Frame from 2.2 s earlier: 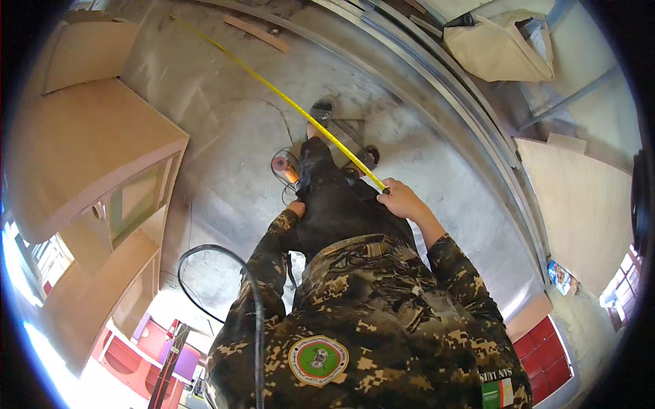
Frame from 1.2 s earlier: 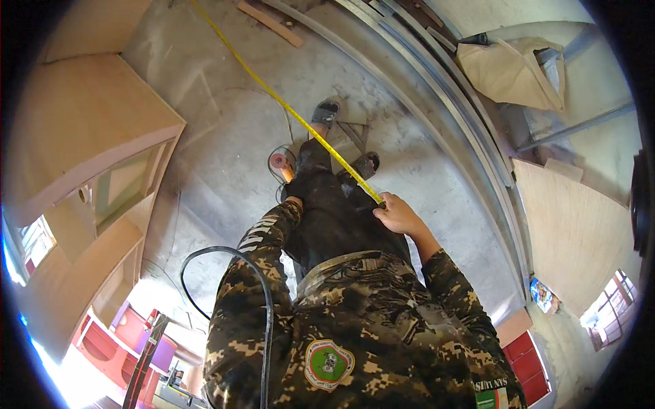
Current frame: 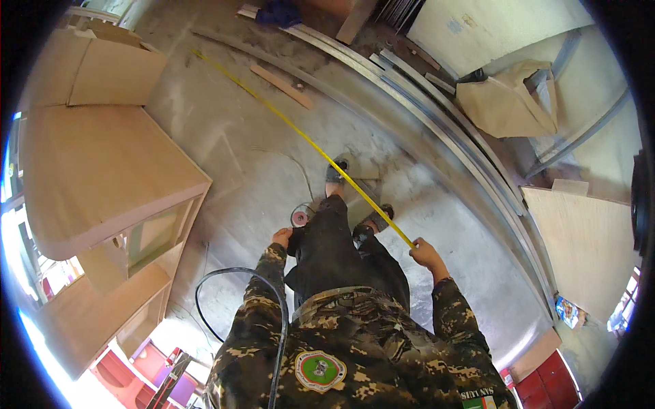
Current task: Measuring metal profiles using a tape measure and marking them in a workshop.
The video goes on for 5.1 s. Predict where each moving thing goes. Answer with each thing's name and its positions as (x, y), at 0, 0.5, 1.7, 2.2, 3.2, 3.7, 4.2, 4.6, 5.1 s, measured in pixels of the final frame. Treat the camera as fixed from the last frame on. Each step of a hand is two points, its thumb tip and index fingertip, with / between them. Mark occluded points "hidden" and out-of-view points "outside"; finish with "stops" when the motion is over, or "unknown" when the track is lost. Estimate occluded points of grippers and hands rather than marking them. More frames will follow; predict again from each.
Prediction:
yellow tape measure: (319, 150) (330, 142) (363, 146) (351, 140) (343, 149) (335, 138) (331, 126) stops
left hand: (292, 226)/(295, 229) (276, 207)/(285, 210) (340, 115)/(338, 113) (297, 109)/(299, 111) (301, 114)/(302, 116) (283, 96)/(285, 97) (269, 76)/(270, 78) (267, 73)/(270, 76) (272, 76)/(275, 76)
right hand: (410, 252)/(414, 244) (412, 243)/(415, 241) (440, 215)/(440, 211) (441, 230)/(440, 223) (439, 238)/(439, 230) (432, 226)/(431, 220) (412, 211)/(412, 204) (406, 210)/(406, 202) (403, 210)/(404, 203)

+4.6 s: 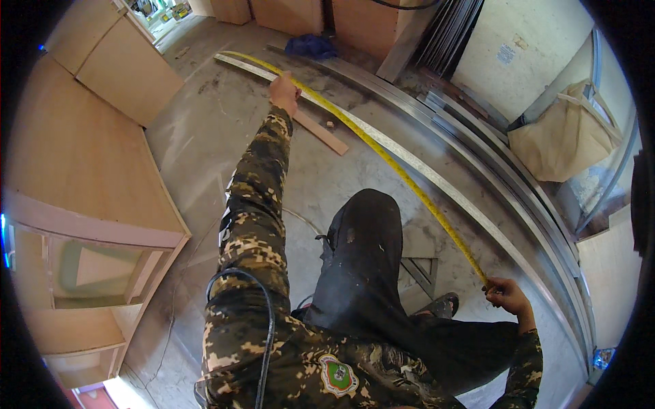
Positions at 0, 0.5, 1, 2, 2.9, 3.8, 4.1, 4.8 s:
yellow tape measure: (379, 150) (379, 154) (379, 153) (387, 162) (391, 162) (379, 188) (401, 211) (485, 191)
left hand: (288, 71)/(291, 77) (295, 76)/(299, 81) (299, 77)/(302, 83) (350, 122)/(350, 125) (348, 121)/(349, 124) (322, 143)/(327, 144) (344, 164)/(348, 166) (475, 136)/(474, 145)
right hand: (489, 298)/(486, 285) (486, 299)/(483, 288) (488, 299)/(485, 290) (498, 298)/(496, 289) (500, 294)/(500, 287) (495, 291)/(495, 285) (492, 292)/(494, 290) (487, 272)/(486, 265)

